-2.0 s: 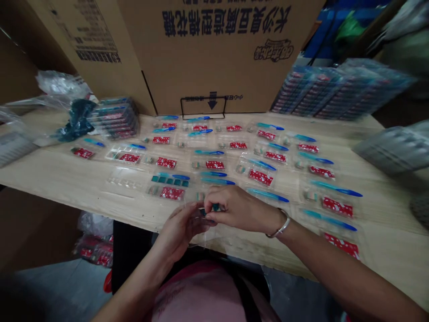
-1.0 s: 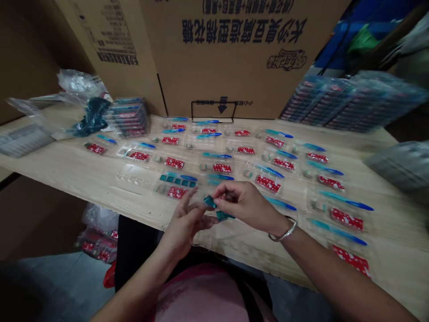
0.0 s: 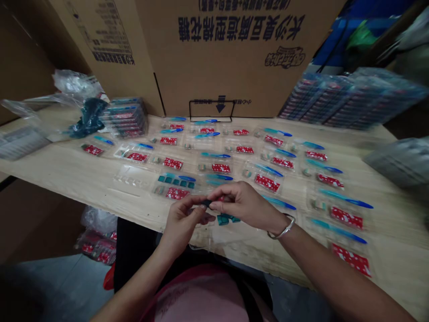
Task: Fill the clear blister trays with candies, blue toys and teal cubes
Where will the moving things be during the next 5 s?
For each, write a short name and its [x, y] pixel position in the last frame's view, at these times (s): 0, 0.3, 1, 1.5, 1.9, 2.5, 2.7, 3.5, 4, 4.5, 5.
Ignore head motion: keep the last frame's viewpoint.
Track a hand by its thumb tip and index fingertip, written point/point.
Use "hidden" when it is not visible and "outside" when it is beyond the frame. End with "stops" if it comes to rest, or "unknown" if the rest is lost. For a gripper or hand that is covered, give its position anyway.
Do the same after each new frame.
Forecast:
clear blister tray with a row of teal cubes: [218, 216] [216, 218] [213, 216] [216, 221] [213, 213] [212, 219] [209, 216] [206, 211] [208, 211] [209, 214] [201, 210]
teal cube: [206, 203] [205, 205] [200, 205] [206, 209] [207, 217] [206, 203] [205, 200] [202, 195] [202, 193] [204, 197] [200, 194]
left hand: [210, 205]/[209, 199] [212, 207]/[210, 201] [208, 206]/[202, 199] [206, 213]/[203, 197] [206, 208]/[201, 194] [212, 210]/[210, 204] [206, 205]/[204, 202] [202, 197]/[200, 196] [207, 197]/[202, 200] [207, 202]/[202, 205] [198, 192]/[199, 193]
right hand: [211, 206]/[207, 206] [214, 206]/[210, 212] [207, 206]/[204, 204] [211, 216]/[213, 214] [211, 204]/[213, 204] [210, 198]/[209, 201] [212, 195]/[206, 198] [208, 197]/[202, 196] [210, 199]/[206, 199] [212, 202]/[208, 202] [204, 203]/[202, 207]

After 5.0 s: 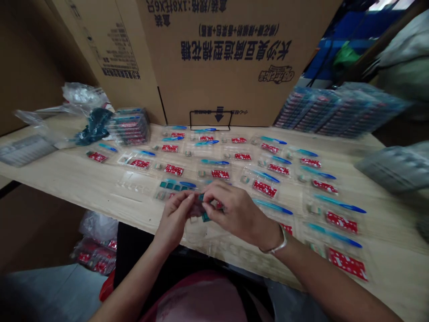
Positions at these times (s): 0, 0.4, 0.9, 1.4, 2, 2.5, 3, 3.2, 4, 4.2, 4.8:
clear blister tray with a row of teal cubes: [202, 213] [198, 205] [212, 208] [204, 212] [201, 219] [194, 217] [212, 212] [216, 212] [207, 214] [205, 216] [214, 211]
left hand: [199, 196]/[201, 197] [196, 195]/[198, 192] [204, 208]/[199, 193] [196, 200]/[201, 194] [196, 206]/[202, 192] [196, 206]/[201, 192] [198, 214]/[199, 196] [203, 214]/[203, 198] [207, 208]/[205, 210] [208, 210]/[206, 210] [202, 210]/[200, 204]
right hand: [205, 205]/[203, 209] [193, 225]/[186, 226] [232, 202]/[222, 204] [203, 221]/[200, 218] [203, 225]/[197, 222] [195, 230]/[195, 231] [229, 199]/[227, 203] [233, 204]/[224, 207] [213, 207]/[209, 208] [207, 210]/[203, 211] [237, 216]/[233, 219]

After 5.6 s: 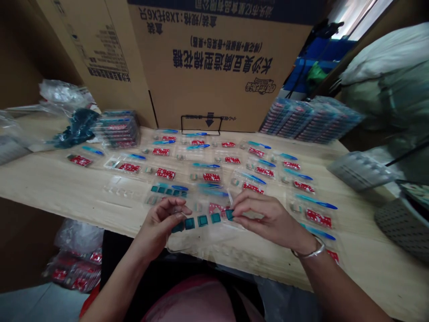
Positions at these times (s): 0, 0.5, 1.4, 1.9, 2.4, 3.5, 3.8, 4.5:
clear blister tray with a row of teal cubes: [202, 215] [192, 216] [139, 192] [138, 168] [152, 159] [159, 162] [156, 163] [150, 191]
blister tray with red candy packet: [162, 173] [162, 173] [162, 173] [162, 173] [162, 173] [162, 173] [161, 173] [157, 200]
filled blister tray with candy, blue toy and teal cubes: [166, 193] [166, 193] [166, 193] [166, 193] [166, 193] [166, 193] [166, 193] [158, 205]
left hand: [186, 214]/[184, 203] [178, 214]/[177, 203] [135, 195]/[132, 200] [135, 187]/[139, 176] [152, 162]/[143, 167] [153, 167]/[155, 162] [152, 167]/[153, 160] [145, 209]/[141, 205]
right hand: [236, 216]/[234, 218] [221, 241]/[217, 225] [175, 199]/[167, 197] [171, 180]/[161, 176] [173, 168]/[173, 160] [172, 171]/[173, 167] [166, 185]/[168, 163] [171, 217]/[162, 186]

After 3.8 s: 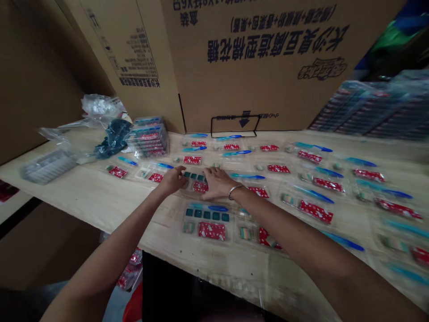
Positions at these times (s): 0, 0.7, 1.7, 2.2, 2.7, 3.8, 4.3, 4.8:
clear blister tray with a row of teal cubes: [195, 179] [195, 214] [188, 191] [130, 190] [80, 190] [90, 189] stops
blister tray with red candy packet: [198, 186] [201, 225] [188, 201] [126, 197] [78, 194] [81, 196] stops
filled blister tray with candy, blue toy and teal cubes: [207, 223] [200, 229] [188, 204] [129, 200] [80, 197] [84, 198] stops
blister tray with red candy packet and blue toy: [156, 174] [156, 174] [156, 174] [155, 175] [165, 183] [199, 184] stops
left hand: [185, 177]/[185, 169] [187, 235]/[180, 225] [200, 203]/[197, 198] unknown
right hand: [202, 199]/[202, 173] [214, 242]/[200, 202] [197, 220]/[197, 174] [144, 208]/[151, 177] [155, 217]/[156, 190] unknown

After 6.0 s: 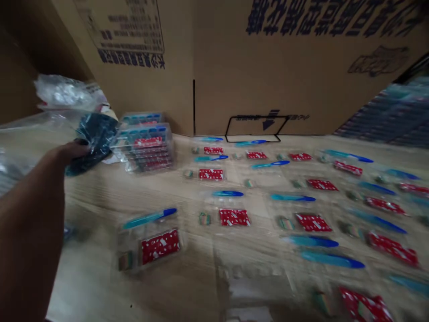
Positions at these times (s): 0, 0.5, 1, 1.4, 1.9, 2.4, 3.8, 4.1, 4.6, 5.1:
handful of teal cubes: hidden hidden hidden [202, 298] [191, 294] [183, 291] stops
teal cube: hidden hidden hidden hidden hidden [250, 315] outside outside [284, 273] [298, 279]

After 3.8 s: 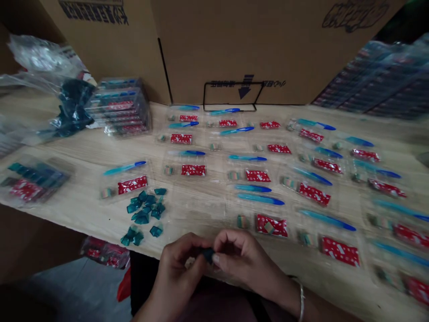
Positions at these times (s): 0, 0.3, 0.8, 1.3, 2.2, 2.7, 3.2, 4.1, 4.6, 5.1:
teal cube: [208, 255] [216, 230] [214, 202] [218, 203] [218, 203] [218, 203] [218, 203] [218, 203] [218, 203] hidden
teal cube: hidden hidden hidden [201, 237] [188, 195] [208, 203] stops
teal cube: hidden hidden hidden hidden hidden [203, 258] [199, 249] [210, 253] [212, 246] [202, 220]
left hand: [208, 255]/[212, 250] [212, 232]/[211, 232] [177, 234]/[183, 230] [185, 239]/[189, 241] [182, 202]/[183, 198] [208, 267]/[196, 257] [207, 255]/[194, 244] [212, 261]/[213, 247] [205, 252]/[216, 243] [196, 233]/[199, 225]
right hand: [211, 260]/[216, 258] [220, 230]/[223, 234] [219, 205]/[219, 212] [202, 238]/[203, 235] [204, 210]/[200, 207] [208, 263]/[212, 267] [211, 246]/[204, 252] [215, 246]/[214, 252] [213, 241]/[215, 246] [205, 225]/[208, 227]

